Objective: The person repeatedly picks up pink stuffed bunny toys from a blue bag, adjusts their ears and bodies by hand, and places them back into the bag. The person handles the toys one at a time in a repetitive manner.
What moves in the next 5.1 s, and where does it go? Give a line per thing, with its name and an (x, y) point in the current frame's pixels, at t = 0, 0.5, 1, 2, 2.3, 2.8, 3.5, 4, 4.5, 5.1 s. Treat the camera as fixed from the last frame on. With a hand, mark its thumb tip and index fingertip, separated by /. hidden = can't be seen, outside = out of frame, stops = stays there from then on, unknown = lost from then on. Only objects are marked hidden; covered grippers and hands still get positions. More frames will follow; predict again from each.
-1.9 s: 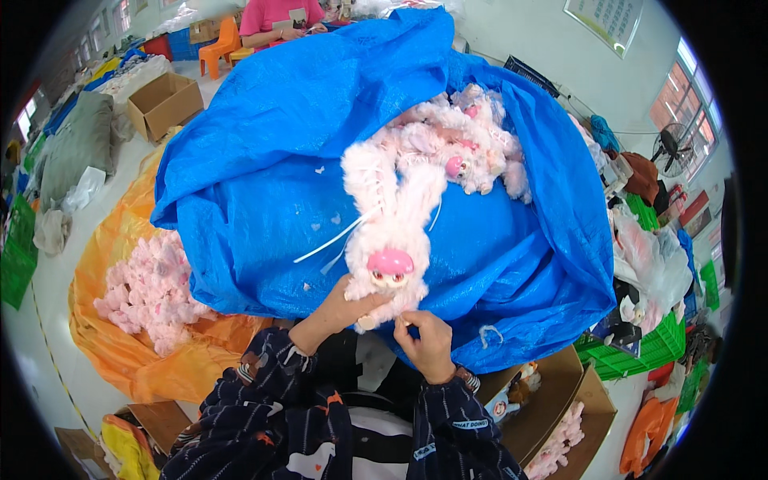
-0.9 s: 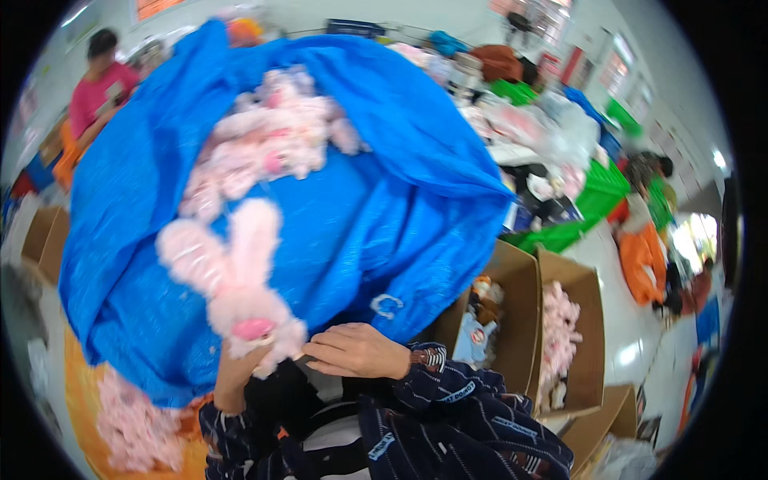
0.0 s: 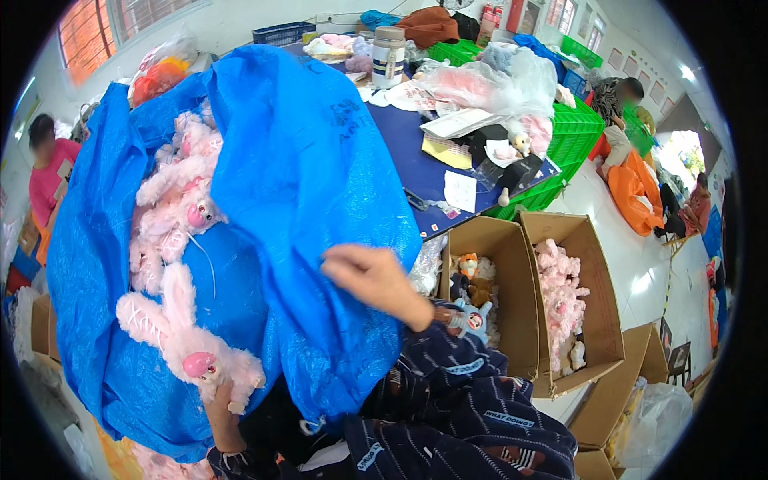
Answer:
pink stuffed bunny: (194, 350) (221, 337) (235, 349) (240, 358) (105, 427) hidden hidden hidden hidden hidden
pink stuffed bunny: hidden (158, 249) (158, 249) (158, 249) (158, 249) (158, 249) (171, 318) (208, 366) (262, 395) (208, 355)
large blue woven bag: (246, 252) (107, 376) stops
small dark thread snips: (414, 199) (435, 187) (335, 300) (237, 278) hidden hidden hidden hidden hidden hidden
left hand: (231, 383)/(225, 370) (252, 379)/(235, 356) (259, 392)/(245, 364) (261, 403)/(244, 375) (139, 444)/(131, 423) (144, 336)/(135, 322) (208, 363)/(197, 357) (269, 415)/(243, 398) (269, 411)/(238, 369) (251, 383)/(213, 355)
right hand: (340, 256)/(336, 244) (428, 190)/(427, 182) (339, 282)/(319, 271) (252, 289)/(244, 276) (448, 156)/(440, 155) (451, 172)/(458, 158) (265, 374)/(242, 346) (252, 375)/(242, 348) (264, 394)/(244, 383) (232, 356)/(227, 337)

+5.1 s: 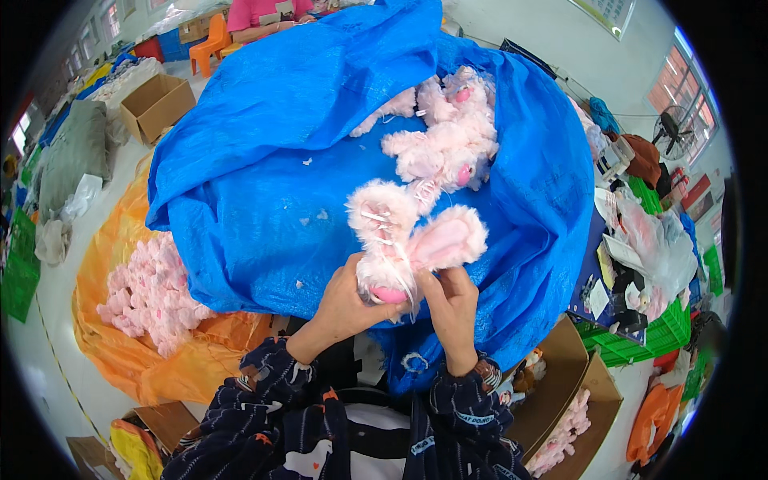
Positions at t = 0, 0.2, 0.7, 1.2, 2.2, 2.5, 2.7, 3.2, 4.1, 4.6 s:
pink stuffed bunny: (394, 258) (393, 261) (382, 256) (391, 257) (380, 274) (325, 245) (133, 214) hidden hidden hidden
pink stuffed bunny: (446, 166) (446, 166) (446, 166) (446, 166) (446, 166) (446, 166) (446, 166) (440, 163) (404, 284) (400, 280)
left hand: (401, 307)/(379, 259) (401, 307)/(380, 262) (388, 301)/(374, 255) (379, 325)/(381, 274) (373, 322)/(367, 285) (321, 295)/(309, 254) (163, 254)/(175, 219) (332, 279)/(338, 270) (382, 332)/(387, 284) (388, 331)/(384, 279)
right hand: (419, 277)/(424, 259) (416, 275)/(416, 267) (375, 310)/(404, 260) (386, 312)/(407, 266) (362, 306)/(370, 277) (353, 286)/(366, 238) (402, 225)/(414, 197) (440, 184)/(435, 169) (450, 243)/(446, 228) (458, 239)/(430, 236)

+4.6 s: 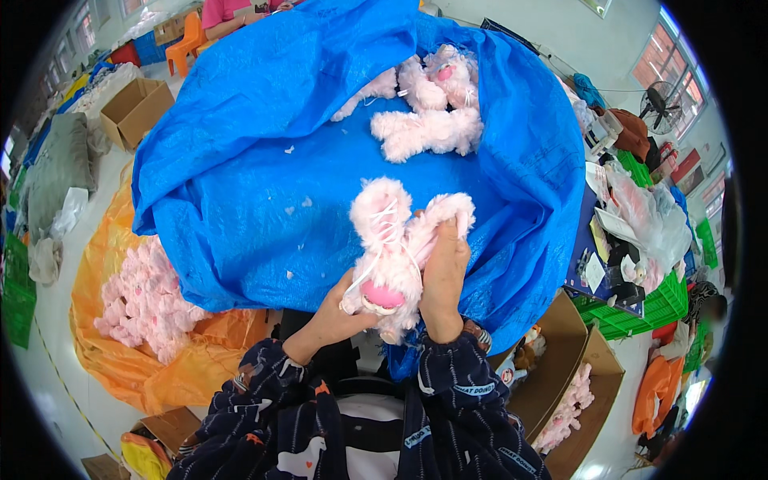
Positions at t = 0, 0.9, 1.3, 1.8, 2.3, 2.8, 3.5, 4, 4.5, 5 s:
pink stuffed bunny: (391, 264) (377, 255) (390, 259) (350, 224) (365, 234) (325, 221) (129, 228) hidden hidden hidden
pink stuffed bunny: (428, 132) (428, 132) (428, 132) (428, 132) (428, 132) (428, 132) (428, 132) (414, 139) (337, 282) (377, 260)
left hand: (384, 317)/(375, 264) (376, 303)/(370, 266) (368, 310)/(375, 284) (342, 276)/(350, 251) (364, 295)/(363, 264) (346, 272)/(345, 254) (144, 262)/(159, 227) (302, 253)/(302, 238) (358, 282)/(353, 255) (387, 316)/(372, 253)
right hand: (449, 217)/(419, 216) (366, 293)/(388, 255) (381, 288)/(395, 244) (400, 282)/(403, 255) (402, 274)/(403, 271) (366, 303)/(373, 278) (399, 168)/(395, 163) (416, 155)/(406, 148) (417, 297)/(390, 278) (383, 272)/(385, 270)

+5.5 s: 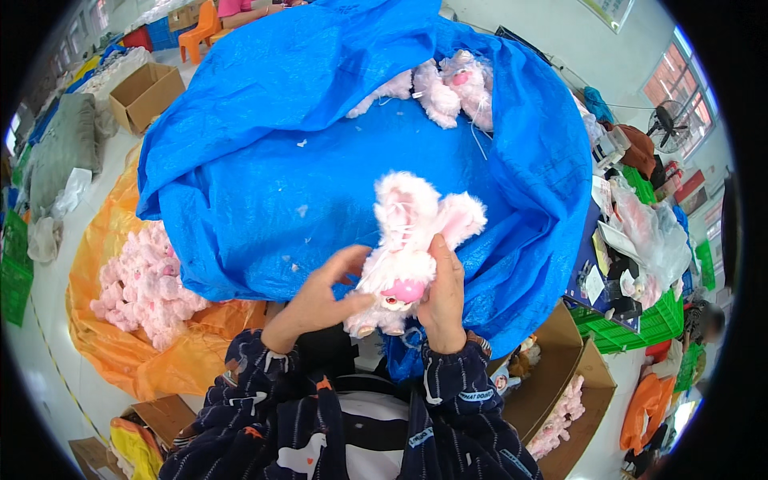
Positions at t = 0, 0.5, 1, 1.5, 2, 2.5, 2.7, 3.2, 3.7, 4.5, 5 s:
pink stuffed bunny: (401, 264) (399, 261) (368, 222) (373, 225) (359, 215) (341, 218) (153, 210) hidden hidden hidden hidden
large blue woven bag: (360, 184) (360, 184) (360, 184) (360, 184) (360, 184) (360, 184) (360, 184) (400, 171) (376, 169) (335, 180) (350, 173)
left hand: (372, 302)/(363, 249) (374, 325)/(371, 281) (358, 277)/(360, 250) (370, 284)/(370, 251) (365, 270)/(363, 243) (350, 285)/(351, 260) (194, 268)/(199, 226) (291, 238)/(290, 224) (321, 199)/(315, 184) (297, 255)/(294, 254) (324, 347)/(299, 340)
right hand: (438, 240)/(415, 232) (435, 238)/(411, 228) (406, 274)/(401, 264) (411, 271)/(411, 265) (413, 273)/(417, 259) (388, 284)/(387, 272) (376, 266)/(373, 244) (577, 180)/(606, 179) (448, 232)/(452, 212) (464, 242)/(466, 242) (403, 182)/(405, 176)

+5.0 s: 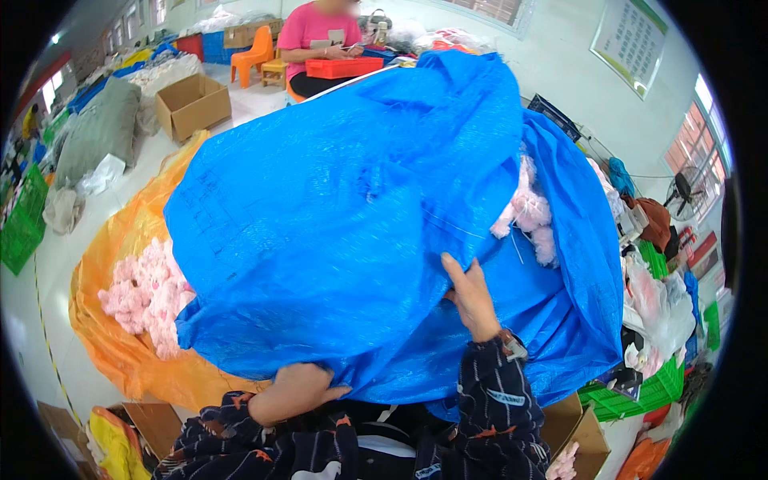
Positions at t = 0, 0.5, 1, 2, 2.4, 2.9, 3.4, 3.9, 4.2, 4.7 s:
pink stuffed bunny: (491, 187) (491, 187) (491, 187) (491, 187) (491, 187) (491, 187) (491, 187) (491, 187) (491, 187) (490, 231)
large blue woven bag: (396, 240) (411, 235) (397, 233) (468, 232) (469, 235) (464, 239) (495, 203) (445, 234) (430, 304) (430, 304)
left hand: (346, 396)/(322, 386) (341, 238)/(351, 171) (274, 182)/(261, 156) (233, 105)/(228, 93) (239, 131)/(230, 116) (412, 275)/(433, 247) (431, 233)/(436, 220) (432, 227)/(437, 217) (431, 217)/(434, 210) (431, 276)/(434, 240)
right hand: (446, 258)/(446, 251) (393, 284)/(409, 235) (452, 276)/(453, 264) (587, 235)/(596, 209) (590, 252)/(599, 235) (538, 201)/(555, 180) (614, 130)/(635, 129) (565, 204)/(581, 199) (490, 229)/(494, 212) (500, 247)/(502, 229)

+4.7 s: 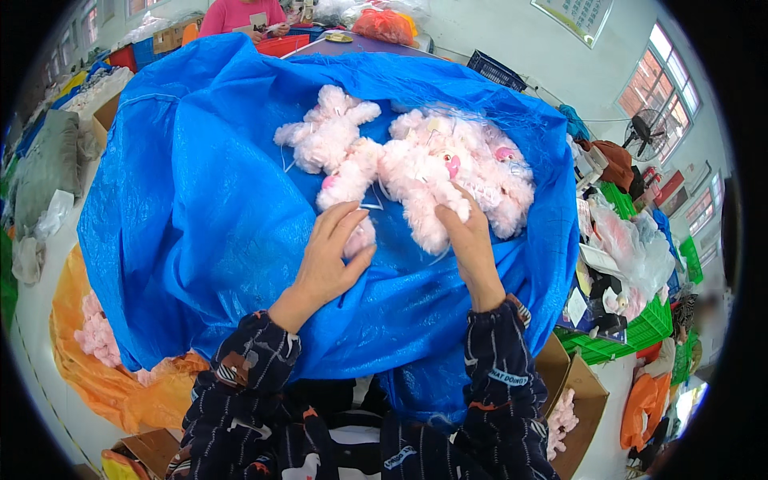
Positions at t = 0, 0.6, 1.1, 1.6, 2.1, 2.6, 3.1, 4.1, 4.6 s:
pink stuffed bunny: (422, 192) (462, 311) (413, 326) (404, 342) (410, 344) (418, 351) (410, 351) (421, 325) (416, 307)
left hand: (369, 250)/(364, 210) (422, 335)/(431, 276) (402, 364)/(412, 320) (408, 343)/(410, 324) (415, 330)/(413, 315) (412, 325)/(414, 318) (412, 342)/(413, 323) (407, 378)/(409, 315) (413, 353)/(405, 302)
right hand: (441, 207)/(442, 187) (504, 283)/(507, 263) (435, 286)/(433, 276) (421, 296)/(424, 290) (427, 291)/(428, 282) (430, 325)/(458, 287) (425, 314)/(427, 291) (452, 287)/(440, 289) (457, 304)/(458, 291)

